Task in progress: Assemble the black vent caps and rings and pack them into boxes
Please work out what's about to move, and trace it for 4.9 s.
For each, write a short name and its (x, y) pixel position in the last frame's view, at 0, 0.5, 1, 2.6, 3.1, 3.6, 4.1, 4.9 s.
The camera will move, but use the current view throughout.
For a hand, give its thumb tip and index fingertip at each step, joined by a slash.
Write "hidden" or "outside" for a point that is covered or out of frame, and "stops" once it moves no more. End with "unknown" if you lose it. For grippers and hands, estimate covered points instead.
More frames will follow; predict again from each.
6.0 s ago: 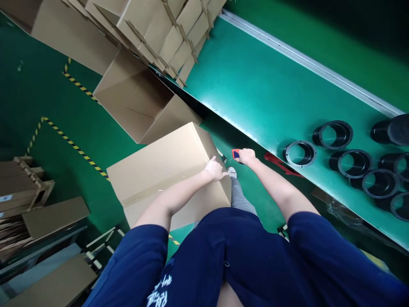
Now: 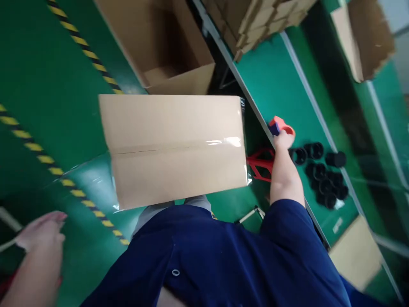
closed brown cardboard box: (176, 149) (176, 149) (196, 147) (180, 150) (187, 141) (207, 144) (211, 141) (212, 141)

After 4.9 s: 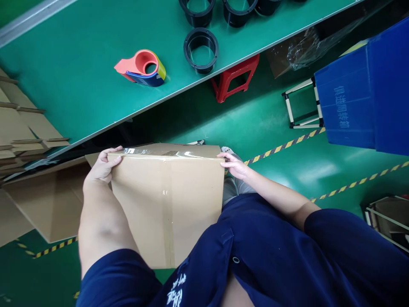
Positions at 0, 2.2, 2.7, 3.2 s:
closed brown cardboard box: (167, 203) (184, 201) (176, 208) (185, 206)
left hand: (126, 158)/(116, 152) (114, 152)/(113, 147) (84, 161)/(90, 157) (184, 273)/(179, 267)
right hand: (221, 166)/(219, 157) (149, 157)/(145, 155) (117, 156)/(130, 169) unknown

